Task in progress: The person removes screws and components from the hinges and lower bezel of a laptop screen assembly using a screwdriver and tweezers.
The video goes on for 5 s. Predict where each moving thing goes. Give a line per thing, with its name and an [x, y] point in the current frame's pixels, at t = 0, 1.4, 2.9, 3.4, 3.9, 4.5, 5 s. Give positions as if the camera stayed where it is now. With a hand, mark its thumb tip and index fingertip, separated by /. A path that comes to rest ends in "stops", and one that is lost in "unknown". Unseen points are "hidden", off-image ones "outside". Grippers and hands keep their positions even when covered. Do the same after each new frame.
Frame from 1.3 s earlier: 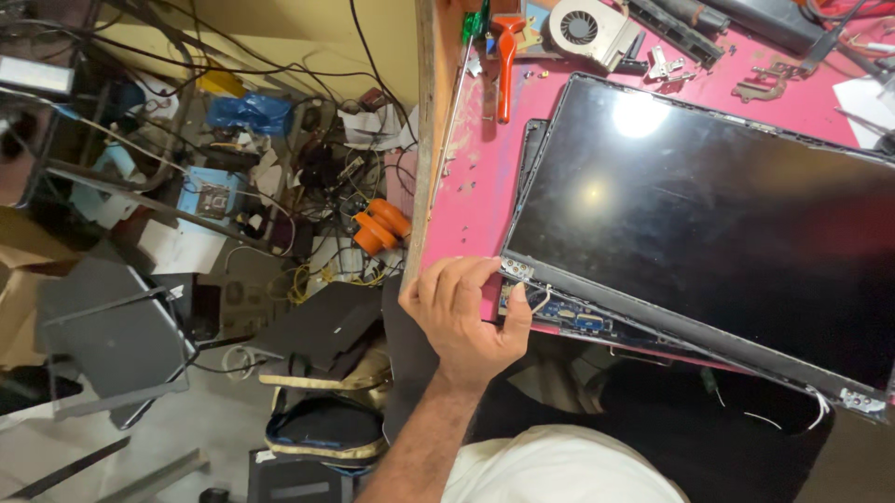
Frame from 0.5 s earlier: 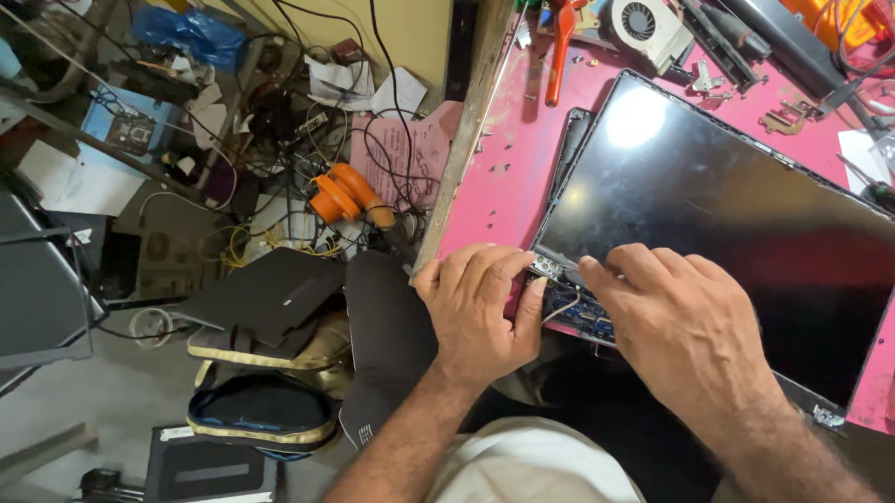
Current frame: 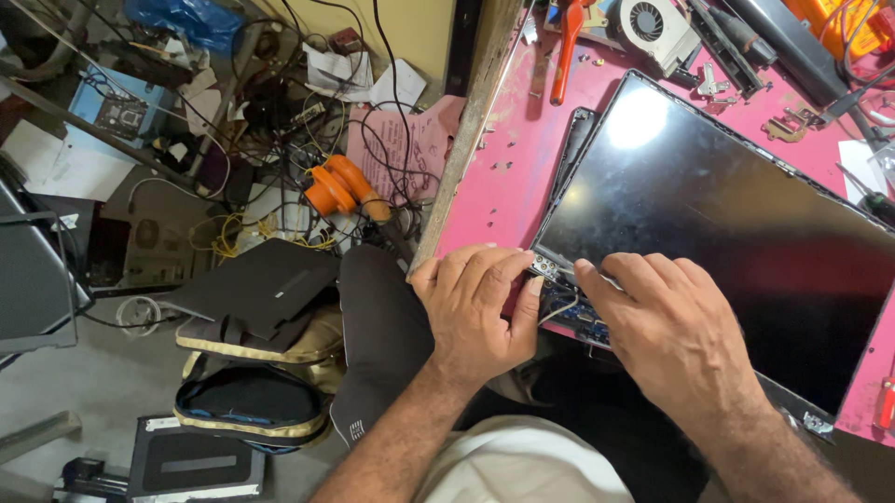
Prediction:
metal tweezers: [604, 279] [604, 290] [601, 303] [602, 303] [569, 282] [567, 278] [565, 275]

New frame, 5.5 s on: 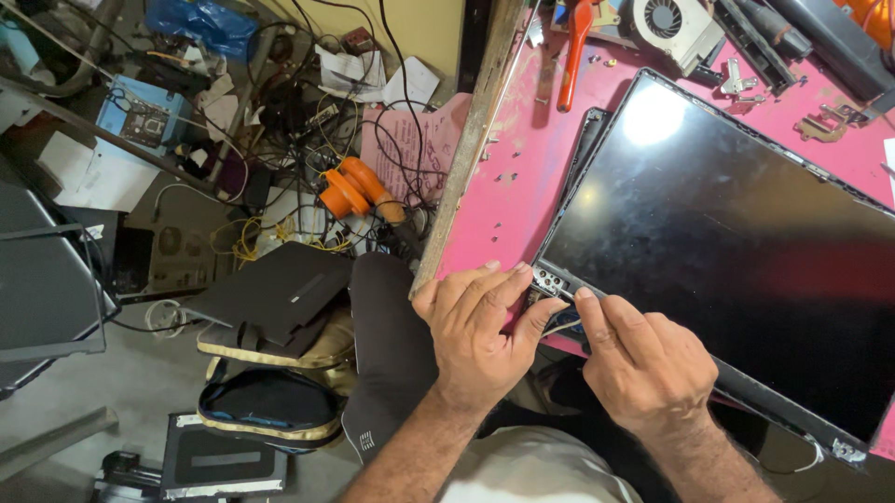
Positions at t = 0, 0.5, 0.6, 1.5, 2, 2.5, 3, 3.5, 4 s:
metal tweezers: [572, 298] [571, 297] [572, 296] [607, 306] [608, 315] [608, 324] [603, 320] [649, 329] [626, 325]
right hand: [614, 325]/[588, 287] [611, 324]/[587, 287] [610, 330]/[586, 287] [613, 345]/[583, 280] [610, 333]/[581, 286] [607, 320]/[580, 292] [602, 337]/[578, 296] [672, 348]/[665, 319] [617, 340]/[592, 303]

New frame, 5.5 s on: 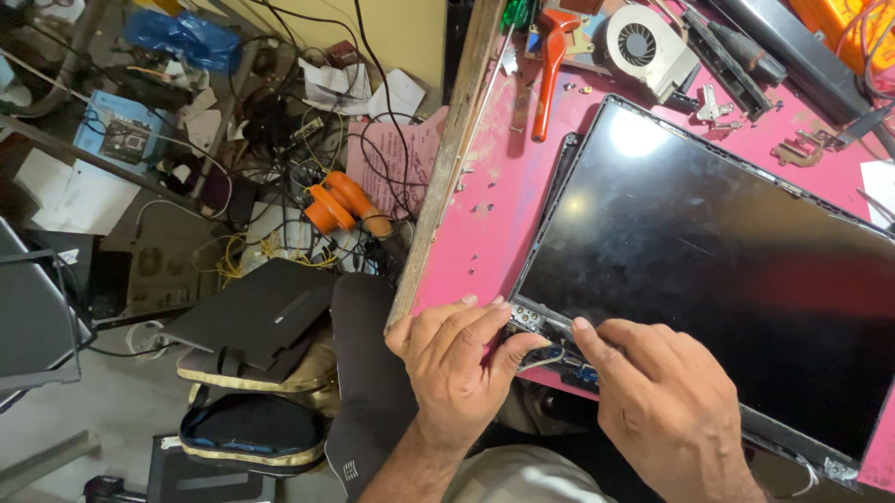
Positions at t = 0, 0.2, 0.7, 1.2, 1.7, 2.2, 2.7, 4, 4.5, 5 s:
laptop screen assembly: [727, 279] [727, 279] [727, 279] [727, 279] [727, 279] [727, 279] [740, 289] [764, 315] [752, 328] [775, 304]
metal tweezers: [607, 342] [601, 337] [560, 321] [622, 401] [691, 489] outside outside outside outside outside
left hand: [545, 341]/[504, 309] [545, 340]/[503, 308] [542, 338]/[500, 308] [543, 341]/[504, 315] [561, 345]/[526, 320] [562, 340]/[532, 313] [611, 386]/[590, 363] [580, 386]/[584, 388] [572, 419]/[575, 402] [446, 403]/[452, 395]
right hand: [613, 367]/[582, 322] [609, 371]/[575, 318] [594, 354]/[568, 316] [585, 352]/[562, 333] [706, 488]/[716, 467] outside [809, 494]/outside [832, 493]/outside [808, 462]/[812, 468] outside

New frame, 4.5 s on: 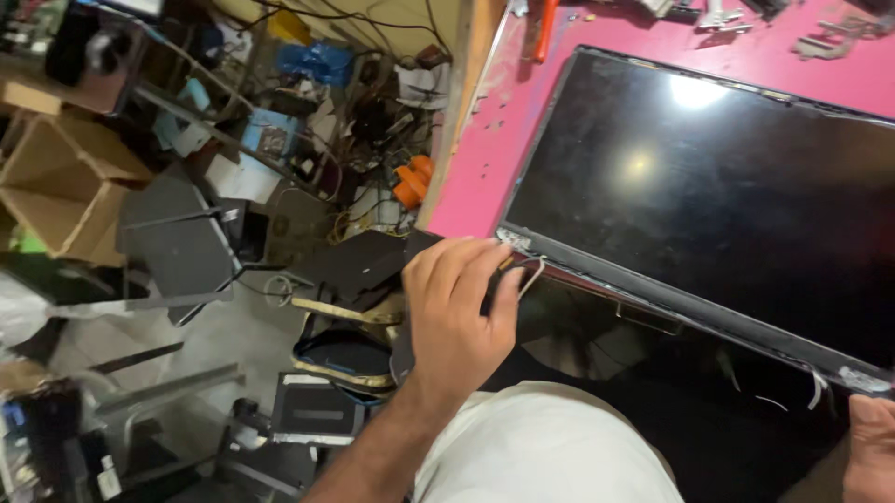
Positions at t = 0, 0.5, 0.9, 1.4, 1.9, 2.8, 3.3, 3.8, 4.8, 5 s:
laptop screen assembly: [720, 217] [753, 194] [753, 194] [753, 194] [797, 167] [817, 166] [817, 158] [816, 155] [795, 172] [783, 176]
left hand: [511, 282]/[503, 259] [451, 310]/[453, 299] [644, 191]/[720, 148] [610, 175]/[664, 120] [586, 201]/[572, 146] [597, 228]/[601, 159] [608, 246]/[620, 180] [615, 244]/[629, 179] [632, 216]/[596, 140] [629, 215]/[583, 142]
right hand: [826, 375]/[836, 385] outside outside outside outside [892, 378]/outside outside outside outside [894, 342]/outside

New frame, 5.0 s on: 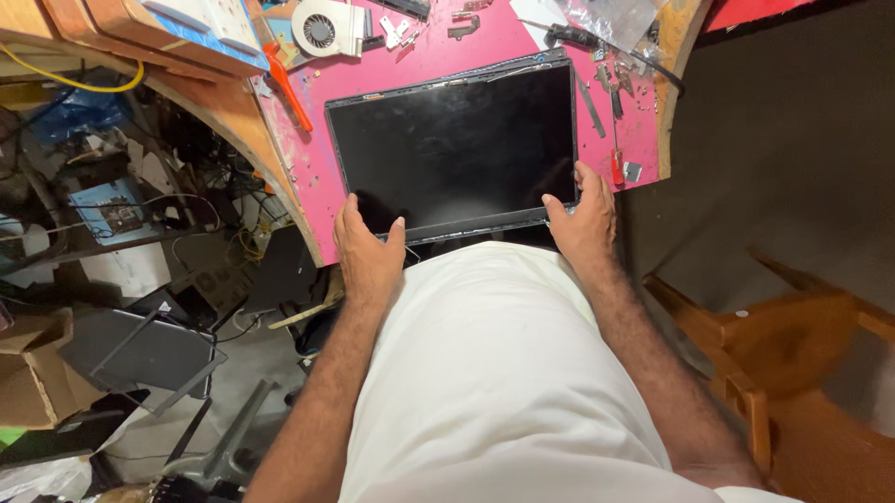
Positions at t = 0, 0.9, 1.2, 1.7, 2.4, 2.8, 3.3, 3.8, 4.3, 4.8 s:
left hand: [400, 222]/[350, 196] [394, 224]/[352, 194] [393, 228]/[349, 194] [390, 234]/[345, 195] [392, 227]/[350, 191] [391, 227]/[360, 190] [388, 225]/[358, 186] [388, 230]/[361, 190] [465, 225]/[454, 200] [545, 251]/[528, 236]
right hand: [548, 198]/[579, 163] [549, 112]/[565, 44] [554, 104]/[561, 54] [580, 91]/[566, 63] [572, 108]/[566, 69] [583, 193]/[586, 184] [586, 213]/[588, 213] [586, 215]/[579, 205] [581, 211]/[578, 205] [574, 214]/[575, 207]

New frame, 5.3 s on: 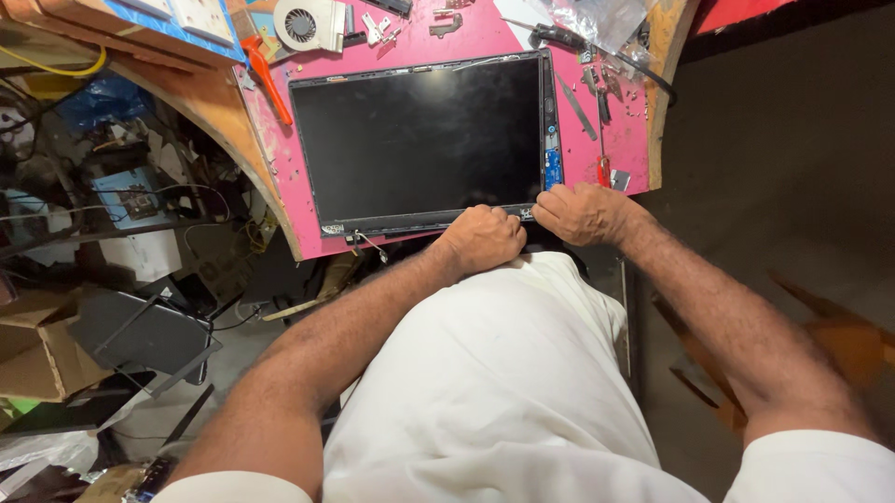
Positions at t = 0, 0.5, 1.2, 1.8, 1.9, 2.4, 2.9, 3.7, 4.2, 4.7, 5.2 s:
laptop screen assembly: [422, 144] [426, 151] [424, 156] [424, 164] [426, 162] [422, 169] [434, 179] [422, 175] [415, 170] [414, 170] [419, 164]
left hand: [522, 262]/[502, 239] [511, 249]/[504, 234] [511, 231]/[513, 227] [509, 234]/[510, 230] [509, 233]/[510, 229] [518, 204]/[518, 197] [465, 87]/[448, 57] [458, 55]/[445, 80] [457, 52]/[443, 76] [459, 55]/[444, 75] [458, 56]/[477, 26]
right hand: [548, 220]/[550, 213] [553, 215]/[556, 208] [546, 209]/[554, 202] [546, 208]/[555, 204] [544, 211]/[556, 203] [545, 204]/[543, 195] [561, 200]/[560, 191] [549, 198]/[555, 197] [548, 190]/[556, 191] [543, 194]/[552, 202] [558, 192]/[566, 183]

